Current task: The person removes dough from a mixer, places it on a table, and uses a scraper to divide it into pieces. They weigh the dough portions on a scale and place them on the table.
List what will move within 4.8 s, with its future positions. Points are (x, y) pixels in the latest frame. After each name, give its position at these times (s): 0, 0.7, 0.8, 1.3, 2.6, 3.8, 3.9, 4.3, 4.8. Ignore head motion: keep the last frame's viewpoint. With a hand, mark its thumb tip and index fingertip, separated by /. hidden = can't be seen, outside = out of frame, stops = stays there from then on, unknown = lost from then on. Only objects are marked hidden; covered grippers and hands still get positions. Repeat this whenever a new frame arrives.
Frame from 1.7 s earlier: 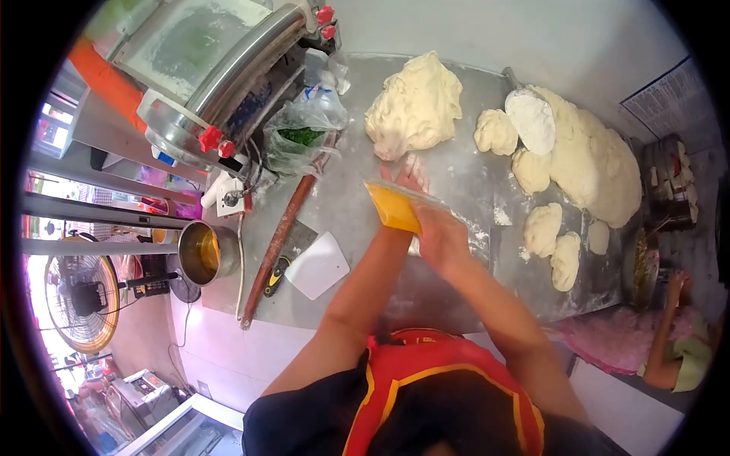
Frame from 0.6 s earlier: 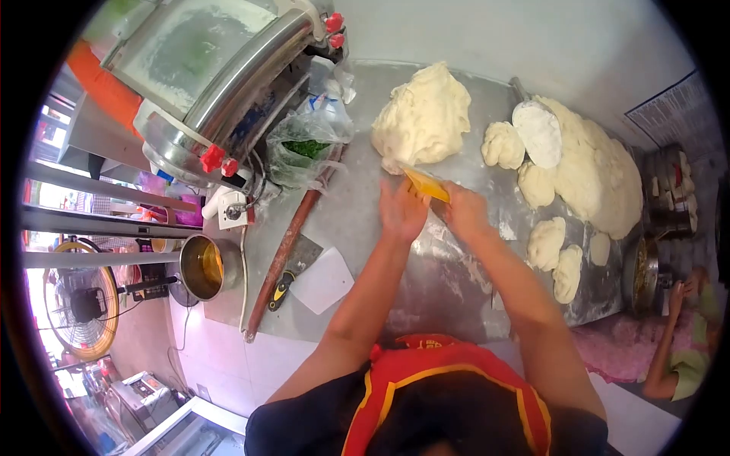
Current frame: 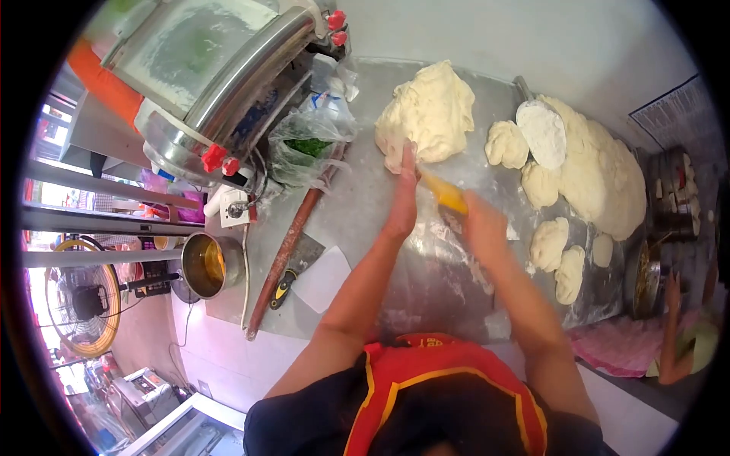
yellow dough scraper: (444, 192) (441, 197) (449, 191) (450, 198) (469, 198) (459, 194) (467, 188) (451, 139) (499, 194)
left hand: (406, 168)/(408, 143) (414, 171)/(408, 148) (419, 177)/(409, 150) (416, 169)/(411, 149) (390, 152)/(411, 139) (431, 178)/(422, 151) (442, 187)/(433, 158) (429, 177)/(424, 145) (413, 172)/(404, 158)
right hand: (470, 215)/(468, 204) (467, 222)/(466, 206) (469, 220)/(468, 207) (473, 223)/(475, 212) (482, 226)/(483, 209) (478, 219)/(478, 200) (481, 212)/(483, 195) (461, 145)/(475, 132) (504, 203)/(514, 183)

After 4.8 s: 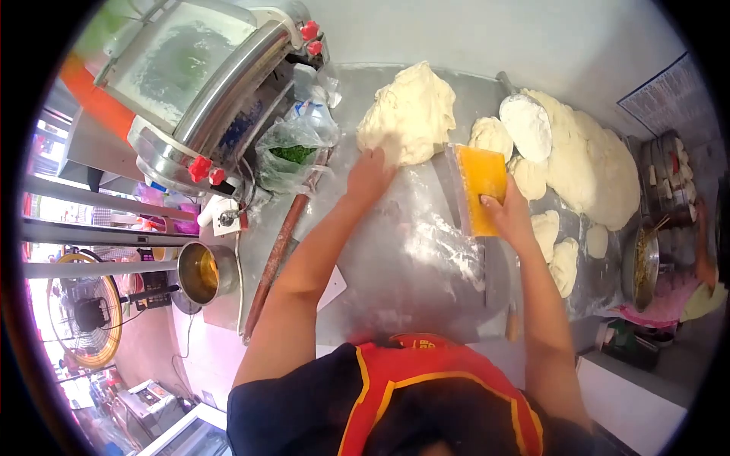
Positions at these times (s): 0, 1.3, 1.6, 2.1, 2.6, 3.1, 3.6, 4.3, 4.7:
yellow dough scraper: (479, 189) (566, 307) (567, 311) (539, 290) (454, 270) (431, 235) (432, 185) (434, 245) (424, 200)
cleaver with wooden handle: (500, 277) (500, 277) (499, 278) (486, 273) (449, 215) (437, 196) (431, 212) (429, 196) (430, 212)
left hand: (394, 173)/(384, 160) (499, 334)/(486, 330) (525, 334)/(507, 331) (490, 325)/(487, 324) (454, 275)/(454, 272) (440, 266)/(439, 256) (439, 270)/(437, 264) (438, 261)/(436, 252) (436, 263)/(433, 264)
right hand: (485, 198)/(494, 178) (569, 313)/(574, 305) (569, 318)/(574, 310) (545, 312)/(548, 302) (461, 280)/(460, 275) (441, 243)/(438, 237) (444, 195)/(438, 186) (447, 248)/(429, 237) (437, 207)/(420, 192)

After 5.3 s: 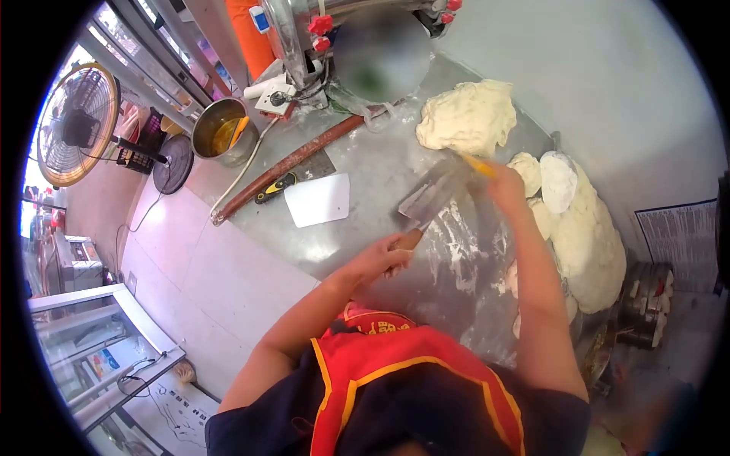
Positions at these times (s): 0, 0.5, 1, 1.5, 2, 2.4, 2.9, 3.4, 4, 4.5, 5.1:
yellow dough scraper: (479, 166) (497, 204) (448, 221) (453, 196) (463, 183) (462, 164) (477, 226) (483, 301) (490, 308) (515, 280) (483, 252)
cleaver with wooden handle: (431, 196) (454, 207) (455, 195) (448, 188) (424, 203) (394, 172) (527, 174) (602, 256) stops
left hand: (414, 253)/(414, 248) (439, 241)/(450, 244) (438, 251)/(433, 253) (438, 240)/(432, 241) (399, 258)/(396, 254) (361, 246)/(355, 242) (493, 236)/(487, 235) (593, 273)/(589, 273) (467, 222)/(452, 191) (459, 232)/(449, 204) (412, 205)/(400, 181)
right hand: (492, 179)/(485, 162) (504, 220)/(500, 199) (457, 230)/(451, 211) (469, 217)/(465, 195) (464, 193)/(467, 182) (463, 174)/(465, 167) (470, 243)/(480, 227) (492, 314)/(495, 300) (503, 322)/(499, 308) (531, 295)/(532, 272) (490, 268)/(487, 244)

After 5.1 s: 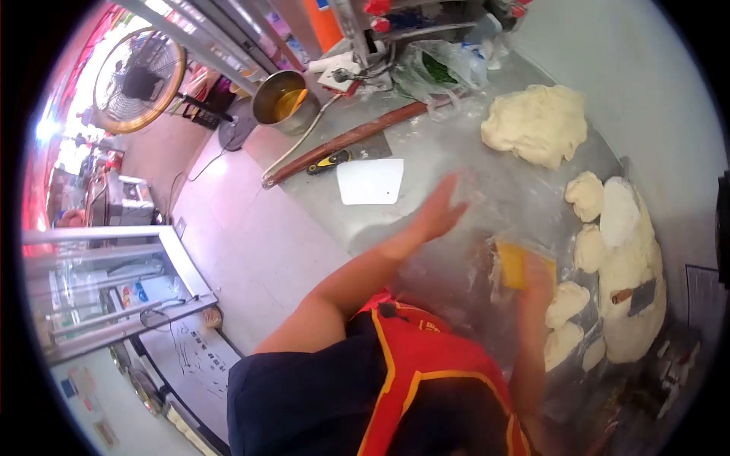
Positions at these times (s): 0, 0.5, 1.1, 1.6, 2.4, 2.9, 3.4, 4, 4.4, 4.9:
yellow dough scraper: (524, 266) (512, 280) stops
white and red digital kitchen scale: hidden hidden hidden hidden (399, 212) (379, 247) (310, 278) (395, 195) (400, 198) (404, 200)
left hand: (460, 200)/(452, 173) (468, 172)/(486, 178) (455, 189)/(454, 181) (321, 275)/(315, 268) (397, 229)/(394, 226) (369, 269)/(372, 265) (286, 313)/(291, 301) (366, 223)/(366, 222) (363, 216)/(356, 222) (362, 211)/(359, 212)
right hand: (525, 284)/(527, 258) (474, 225)/(488, 198) (480, 256)/(493, 234) (380, 258)/(373, 237) (378, 248)/(379, 225) (377, 247)/(373, 227) (378, 252)/(372, 229) (423, 237)/(430, 218) (403, 235)/(431, 211) (400, 234)/(430, 212)

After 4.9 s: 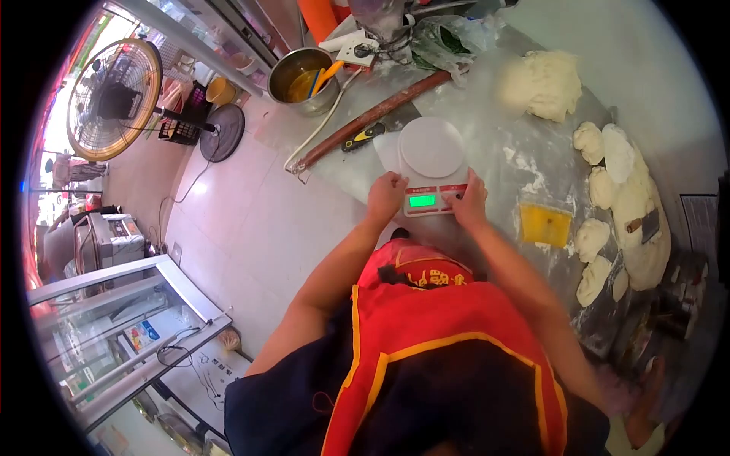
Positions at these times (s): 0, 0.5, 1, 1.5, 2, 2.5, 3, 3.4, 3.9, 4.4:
yellow dough scraper: (545, 223) (544, 222) (553, 202) (537, 72) (509, 63) (606, 120) (619, 192) (617, 199) (607, 217) (591, 219)
fist-sized dough portion: hidden hidden hidden hidden (513, 65) (543, 102) (547, 124) (556, 122) (549, 133) (527, 229)
left hand: (404, 179)/(399, 181) (387, 165)/(384, 163) (500, 177)/(490, 159) (527, 99)/(504, 62) (514, 86)/(501, 74) (531, 120)/(538, 111) (526, 131)/(532, 129) (539, 132)/(543, 130) (537, 144)/(533, 119) (508, 215)/(493, 192)
right hand: (446, 196)/(470, 169) (535, 240)/(548, 210) (574, 217)/(576, 204) (554, 93)/(562, 63) (525, 79)/(521, 48) (615, 124)/(631, 109) (628, 199)/(642, 192) (629, 208)/(645, 201) (620, 232)/(635, 224) (603, 237)/(618, 219)

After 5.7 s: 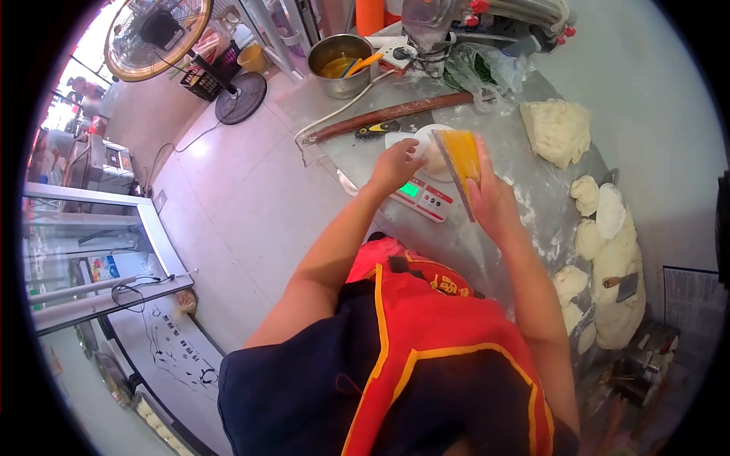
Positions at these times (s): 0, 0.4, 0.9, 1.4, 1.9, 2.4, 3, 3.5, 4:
yellow dough scraper: (459, 163) (455, 161) (431, 145) (489, 168) (484, 184) (465, 169) (445, 159) (490, 176) (459, 167)
fist-sized dough portion: (433, 157) (435, 154) (445, 148) stops
small dough scrap: hidden hidden (421, 156) (371, 156) (386, 158) (412, 163) (433, 167) (387, 154) hidden
left hand: (423, 161)/(416, 144) (436, 164)/(422, 147) (427, 162)/(416, 152) (365, 146)/(372, 144) (389, 134)/(390, 144) (424, 167)/(416, 164) (442, 172)/(429, 160) (390, 133)/(392, 136) (413, 139)/(414, 130)
right hand: (474, 184)/(484, 139) (471, 182)/(476, 137) (446, 175)/(443, 128) (492, 186)/(514, 146) (492, 200)/(510, 159) (484, 195)/(481, 155) (471, 185)/(452, 148) (500, 194)/(516, 153) (473, 178)/(486, 129)

